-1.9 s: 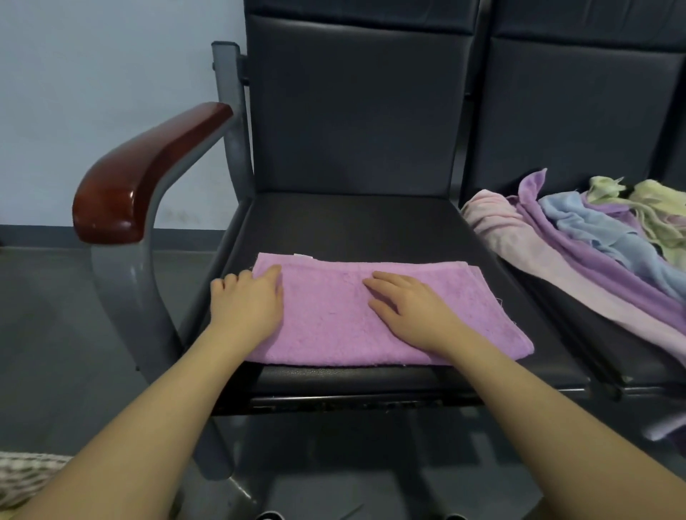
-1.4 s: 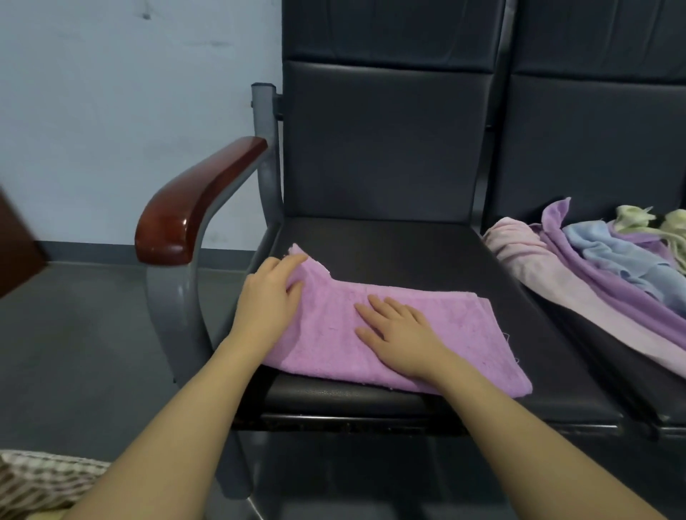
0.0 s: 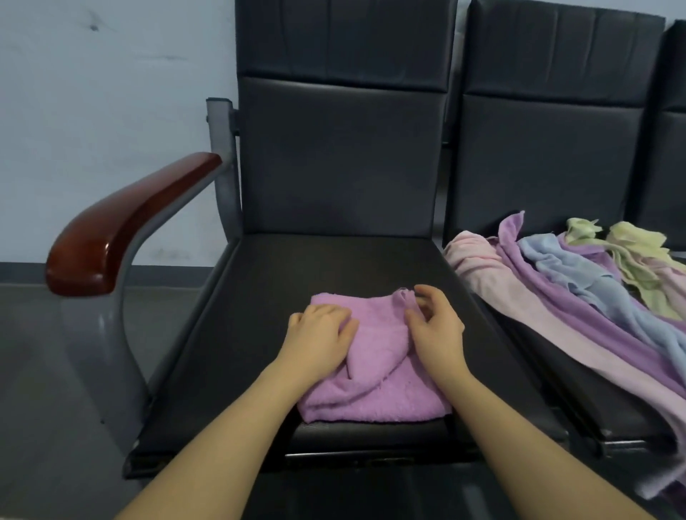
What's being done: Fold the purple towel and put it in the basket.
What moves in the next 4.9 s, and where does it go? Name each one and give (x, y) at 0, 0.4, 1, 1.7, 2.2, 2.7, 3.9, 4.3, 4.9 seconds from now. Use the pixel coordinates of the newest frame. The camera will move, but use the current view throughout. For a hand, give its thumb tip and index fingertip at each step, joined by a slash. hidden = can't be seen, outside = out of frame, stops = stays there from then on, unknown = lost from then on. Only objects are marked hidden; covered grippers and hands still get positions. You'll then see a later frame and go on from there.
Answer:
purple towel: (373, 359) (370, 356) (364, 339) (367, 343) (364, 341) (366, 339) (376, 328) (371, 307) (365, 307)
left hand: (352, 317)/(349, 318) (351, 318)/(352, 303) (334, 337)/(331, 316) (343, 390)/(347, 371) (340, 401)/(333, 388) (336, 388)/(332, 370) (332, 292)/(315, 269) (338, 279)/(322, 264) (321, 288)/(315, 273)
right hand: (405, 303)/(411, 286) (384, 314)/(383, 302) (359, 316)/(351, 302) (417, 360)/(422, 360) (388, 394)/(383, 383) (396, 379)/(389, 376) (420, 307)/(434, 281) (411, 292)/(414, 286) (410, 310)/(419, 281)

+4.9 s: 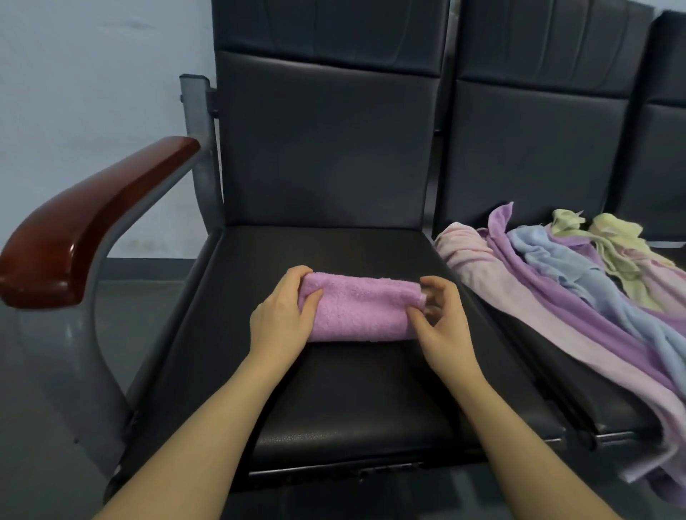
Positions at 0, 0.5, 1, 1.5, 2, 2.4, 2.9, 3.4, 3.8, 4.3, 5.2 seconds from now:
purple towel: (362, 308) (349, 322) (340, 323) (342, 340) (336, 349) (327, 361) outside hidden outside outside outside
left hand: (316, 288)/(309, 272) (299, 297)/(288, 278) (284, 297)/(284, 282) (302, 308)/(308, 302) (296, 314)/(282, 286) (286, 314)/(281, 278) (9, 315)/outside outside outside outside outside
right hand: (409, 309)/(418, 280) (396, 299)/(404, 277) (378, 299)/(370, 293) (378, 317)/(373, 312) (371, 329)/(369, 310) (363, 337)/(354, 310) (184, 343)/(160, 327) outside outside outside outside

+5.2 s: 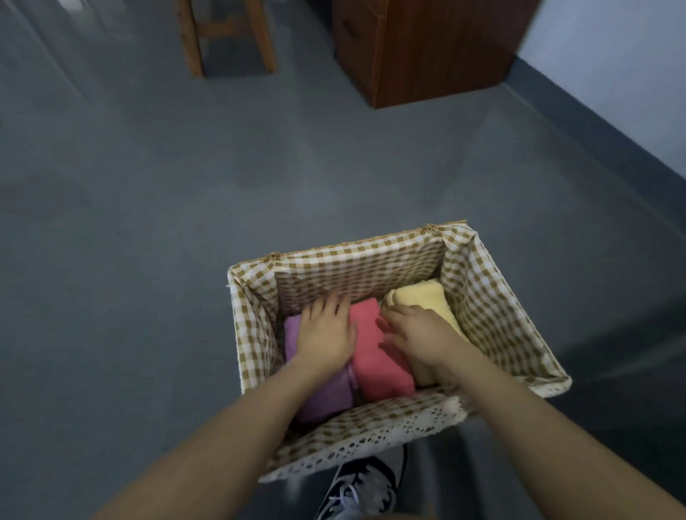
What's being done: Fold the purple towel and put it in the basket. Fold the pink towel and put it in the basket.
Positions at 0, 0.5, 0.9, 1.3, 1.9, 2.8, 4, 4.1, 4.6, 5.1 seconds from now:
purple towel: (319, 370) (337, 448) hidden hidden hidden hidden hidden hidden hidden hidden
left hand: (354, 314)/(347, 288) (599, 266)/(555, 240) unknown
right hand: (381, 334)/(378, 309) (676, 315)/(663, 276) unknown

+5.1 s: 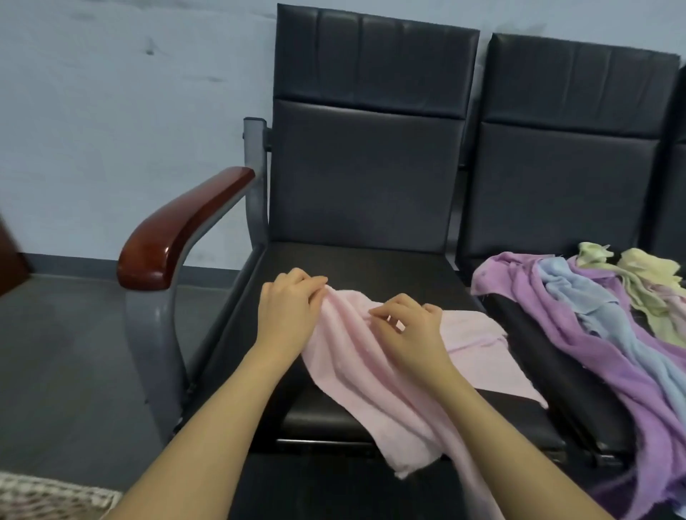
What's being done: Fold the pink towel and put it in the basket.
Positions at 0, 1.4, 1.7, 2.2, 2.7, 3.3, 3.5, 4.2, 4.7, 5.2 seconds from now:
pale pink towel: (391, 370) (369, 371) (371, 376) (377, 382) (367, 357) (368, 381) (364, 383) (369, 389) (369, 379) (360, 378)
left hand: (319, 286)/(325, 275) (313, 293)/(316, 292) (342, 309)/(357, 310) (373, 324)/(373, 329) (342, 260)/(340, 260) (351, 283)/(364, 270) (356, 279)/(373, 257) (347, 301)/(351, 303) (331, 262)/(338, 250) (303, 203)/(306, 177)
right hand: (377, 316)/(367, 320) (374, 325)/(388, 317) (374, 327)/(384, 319) (396, 331)/(394, 335) (426, 270)/(429, 245) (419, 286)/(411, 271) (382, 298)/(379, 282) (416, 279)/(413, 281) (426, 280)/(422, 281) (439, 235)/(437, 208)

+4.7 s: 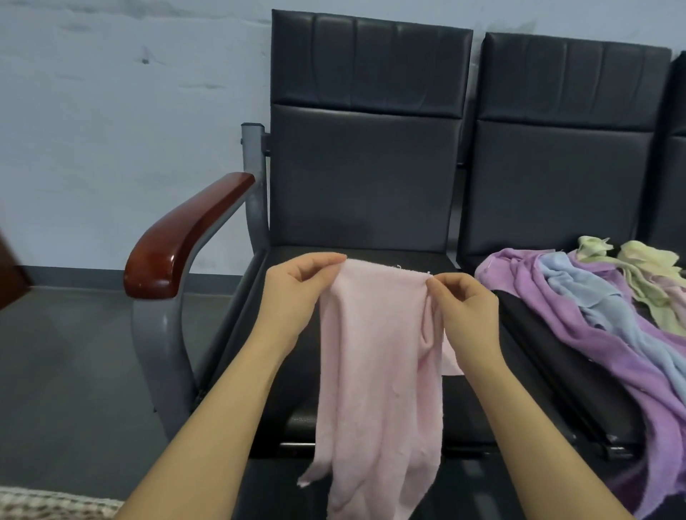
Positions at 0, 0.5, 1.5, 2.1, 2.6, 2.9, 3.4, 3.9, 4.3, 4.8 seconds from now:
pale pink towel: (381, 381) (374, 377) (401, 258) (394, 316) (391, 328) (399, 278) (396, 311) (386, 346) (398, 236) (386, 243)
left hand: (338, 264)/(345, 252) (310, 207)/(312, 181) (229, 62)/(214, 2) (239, 146)/(244, 134) (234, 161)/(247, 162) (205, 63)/(213, 32) (215, 99)/(225, 93) (268, 214)/(280, 221) (293, 115)/(301, 117) (265, 199)/(275, 195)
right hand: (432, 280)/(428, 281) (447, 234)/(444, 208) (670, 44)/outside (627, 135)/(604, 122) (583, 161)/(569, 158) (663, 76)/(639, 62) (661, 125)/(628, 114) (528, 229)/(516, 231) (532, 144)/(527, 136) (519, 219)/(514, 208)

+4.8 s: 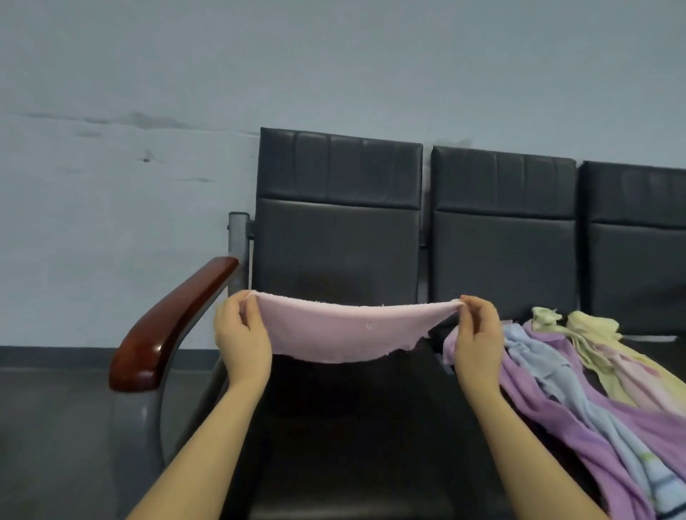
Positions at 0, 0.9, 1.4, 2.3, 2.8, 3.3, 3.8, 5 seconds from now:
pale pink towel: (354, 332) (353, 426) (346, 438) (343, 428) (344, 424) (342, 433) (345, 434) (361, 383)
left hand: (248, 297)/(257, 293) (300, 363)/(293, 356) (288, 350)/(288, 351) (285, 351)/(290, 348) (275, 339)/(280, 338) (267, 354)/(271, 360) (271, 358)/(273, 350) (256, 285)/(258, 276)
right hand: (464, 309)/(459, 300) (411, 365)/(410, 366) (404, 360)/(410, 351) (409, 353)/(402, 353) (423, 356)/(417, 353) (419, 365)/(413, 365) (412, 361)/(410, 354) (472, 277)/(462, 275)

